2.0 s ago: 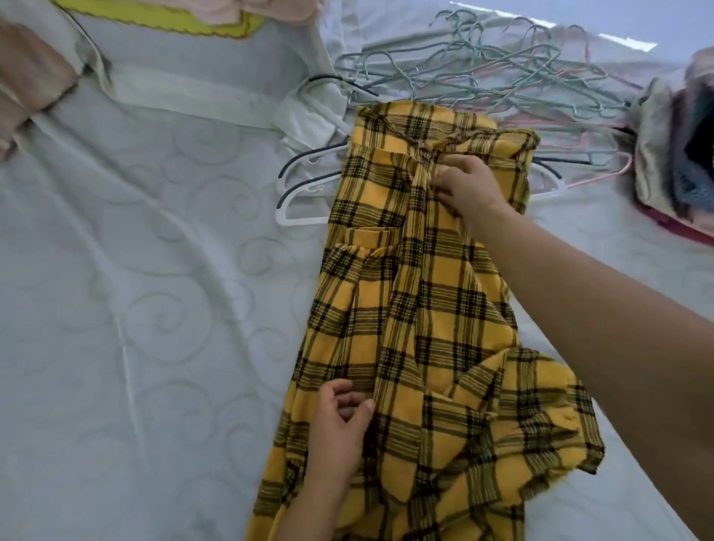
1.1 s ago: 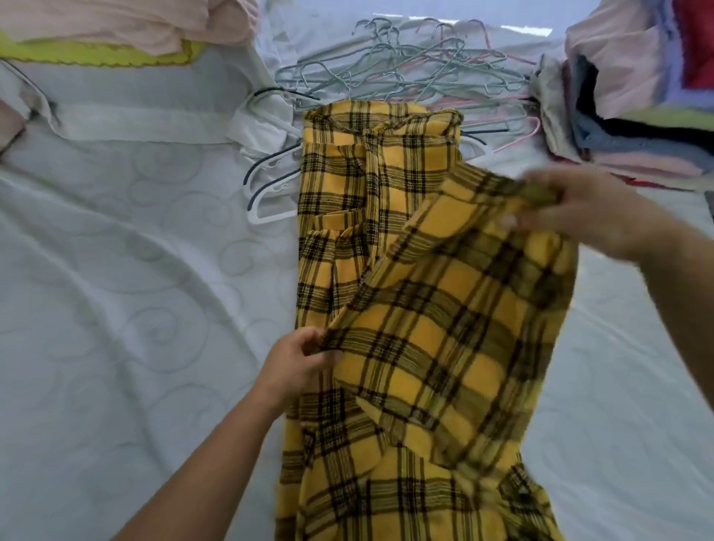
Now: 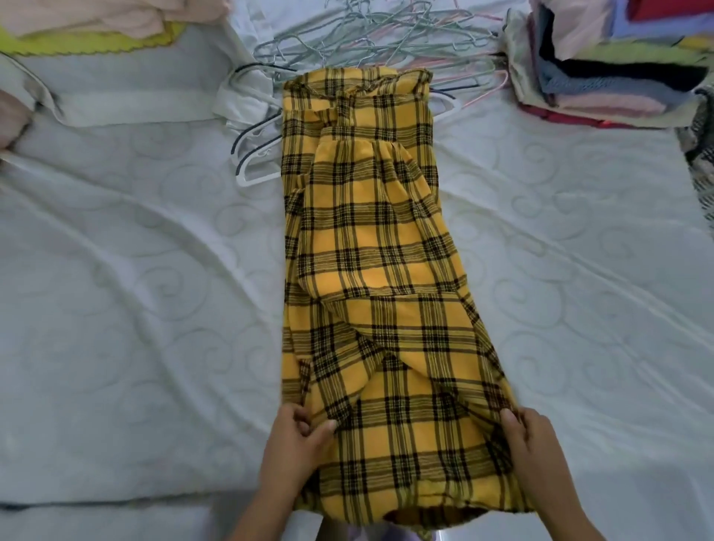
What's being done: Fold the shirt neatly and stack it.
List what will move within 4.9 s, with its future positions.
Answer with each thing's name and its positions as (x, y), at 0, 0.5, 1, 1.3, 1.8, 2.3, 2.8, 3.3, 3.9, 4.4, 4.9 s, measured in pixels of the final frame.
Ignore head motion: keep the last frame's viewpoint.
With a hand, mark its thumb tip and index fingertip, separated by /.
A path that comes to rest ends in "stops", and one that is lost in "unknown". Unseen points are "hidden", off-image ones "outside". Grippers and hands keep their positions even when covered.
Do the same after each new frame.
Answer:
yellow plaid shirt: (385, 296) (375, 309) (375, 308) (377, 309) (372, 257) (371, 217) (369, 197) (380, 293) (384, 314) (380, 314) (382, 362)
left hand: (332, 417)/(311, 417) (316, 474)/(313, 471) (315, 449)/(289, 447) (318, 467)/(307, 461) (310, 241)/(282, 235) (311, 102)/(299, 122) (288, 78)/(298, 65) (282, 263)/(302, 265) (389, 276)/(383, 241) (374, 292)/(368, 262) (338, 444)/(317, 450)
right hand: (500, 401)/(507, 434) (456, 481)/(456, 486) (456, 432)/(460, 447) (467, 445)/(466, 460) (432, 212)/(444, 217) (411, 103)/(416, 123) (435, 87)/(428, 76) (478, 262)/(448, 264) (388, 276)/(387, 248) (394, 284)/(396, 259) (445, 418)/(464, 403)

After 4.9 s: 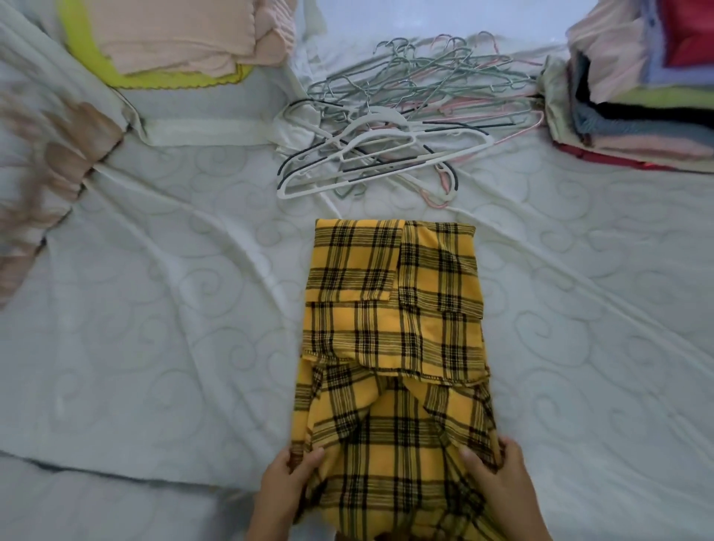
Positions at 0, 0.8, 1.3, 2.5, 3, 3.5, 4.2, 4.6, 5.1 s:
yellow plaid shirt: (394, 379) (395, 294) (397, 282) outside hidden hidden outside outside outside
left hand: (341, 453)/(322, 458) (308, 248)/(304, 246) (356, 215)/(362, 206) (591, 369)/(549, 397) unknown
right hand: (452, 445)/(475, 434) (482, 264)/(477, 261) (461, 246)/(473, 242) outside unknown

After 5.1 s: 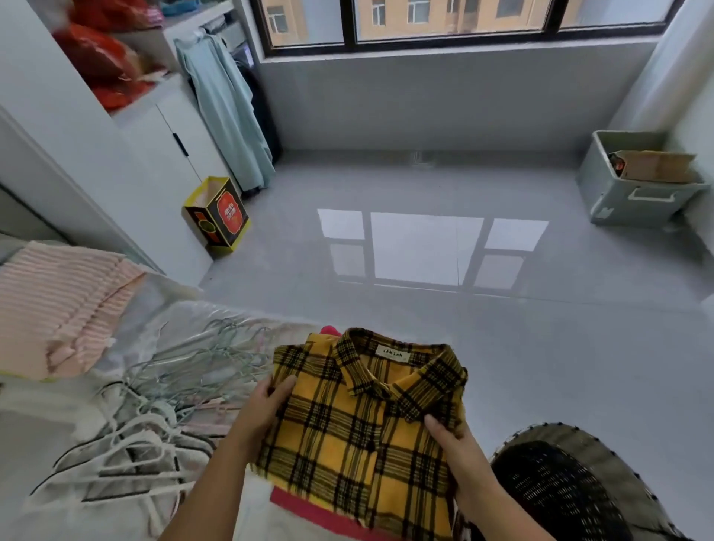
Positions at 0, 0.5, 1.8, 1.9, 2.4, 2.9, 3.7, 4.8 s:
yellow plaid shirt: (363, 435) (368, 437) (352, 427) (355, 429) (384, 439) (378, 437) (345, 430) (374, 442)
folded clothes bundle with red top: (318, 515) (318, 515) (318, 515) (318, 515) (318, 515) (318, 515) (326, 526) (347, 539)
left hand: (301, 372)/(298, 375) (328, 393)/(313, 395) (319, 390)/(313, 394) (322, 391)/(316, 396) (341, 398)/(330, 398) (340, 394)/(329, 395) (312, 403)/(307, 410) (336, 405)/(328, 408)
right hand: (415, 409)/(431, 397) (413, 422)/(422, 420) (394, 401)/(424, 425) (402, 404)/(426, 424) (433, 428)/(439, 442) (418, 428)/(429, 448) (388, 407)/(431, 424) (415, 437)/(422, 445)

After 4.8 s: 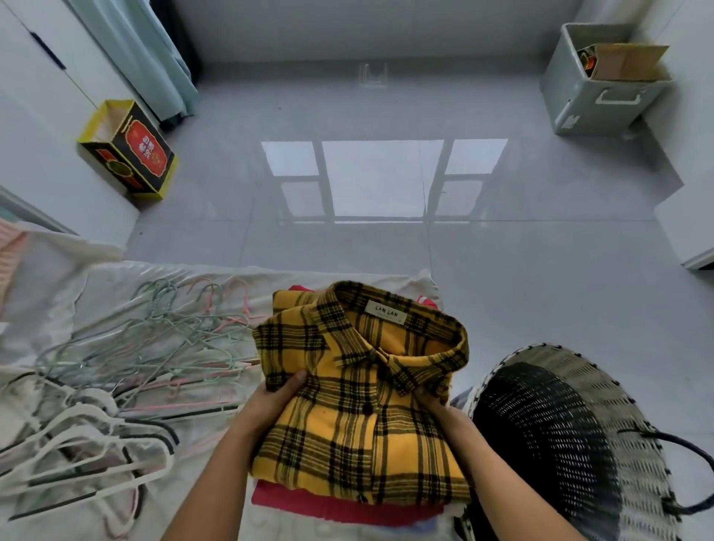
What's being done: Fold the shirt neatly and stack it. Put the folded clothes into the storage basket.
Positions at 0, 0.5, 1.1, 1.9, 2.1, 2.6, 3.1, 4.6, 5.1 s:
yellow plaid shirt: (359, 402) (420, 417) (402, 415) (484, 429) (540, 433) (651, 454) (588, 472) (514, 458) (499, 454)
folded clothes bundle with red top: (340, 510) (374, 525) (384, 529) outside outside outside (522, 364) (514, 402) (505, 401)
left hand: (308, 369)/(300, 370) (359, 392)/(332, 394) (345, 394)/(332, 377) (430, 417)/(381, 392) (487, 423)/(432, 396) (602, 425)/(523, 396) (550, 443)/(507, 428) (490, 448)/(463, 419) (509, 464)/(493, 411)

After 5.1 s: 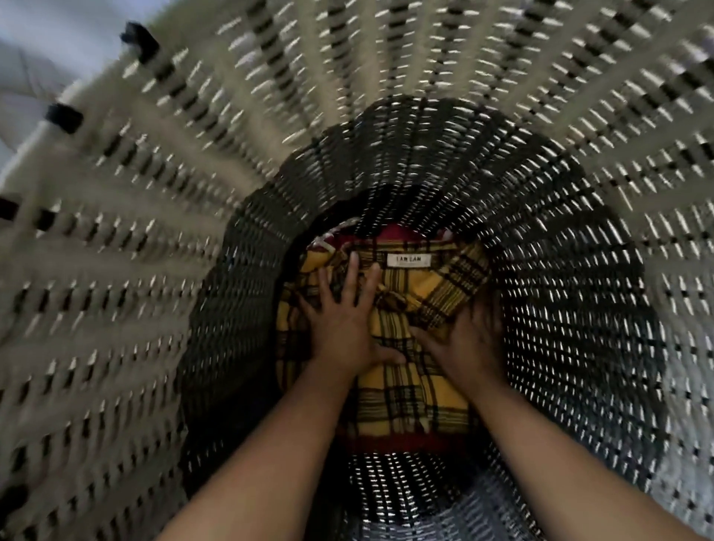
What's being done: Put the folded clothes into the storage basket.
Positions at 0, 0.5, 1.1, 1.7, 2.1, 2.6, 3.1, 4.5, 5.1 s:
yellow plaid shirt: (388, 340) (390, 341) (396, 369) (396, 369) (396, 369) (396, 369) (396, 369) (396, 369) hidden
folded black pants and blue knit bundle: outside outside outside outside outside outside outside (460, 504) (405, 369)
left hand: (409, 353)/(374, 259) (401, 392)/(345, 292) (424, 440)/(298, 316) unknown
right hand: (407, 325)/(460, 283) (420, 337)/(463, 282) (427, 419)/(482, 334) unknown

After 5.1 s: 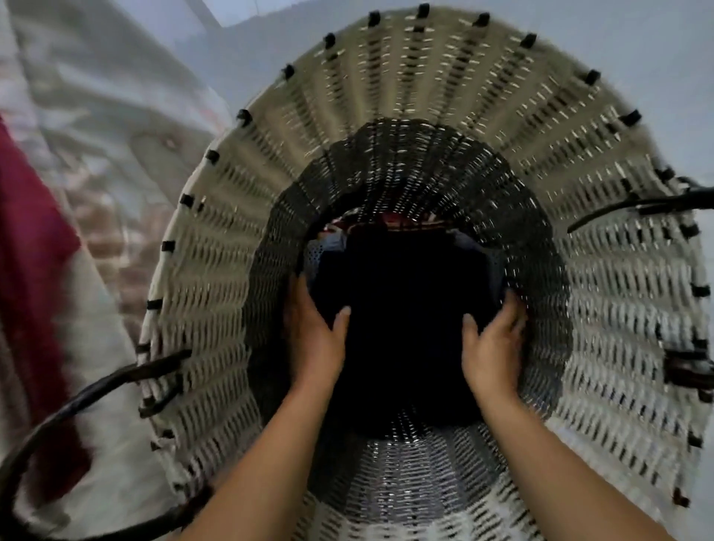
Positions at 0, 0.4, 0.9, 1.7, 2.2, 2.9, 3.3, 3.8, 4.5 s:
folded black pants and blue knit bundle: (402, 323) (402, 303) (399, 301) (361, 353) stops
folded pink lettered T-shirt bundle: outside outside outside outside outside outside hidden (368, 432) (388, 331)
left hand: (342, 300)/(299, 269) (407, 360)/(381, 281) (404, 345)/(381, 273) unknown
right hand: (467, 313)/(505, 289) (427, 309)/(454, 285) (424, 310)/(452, 274) unknown

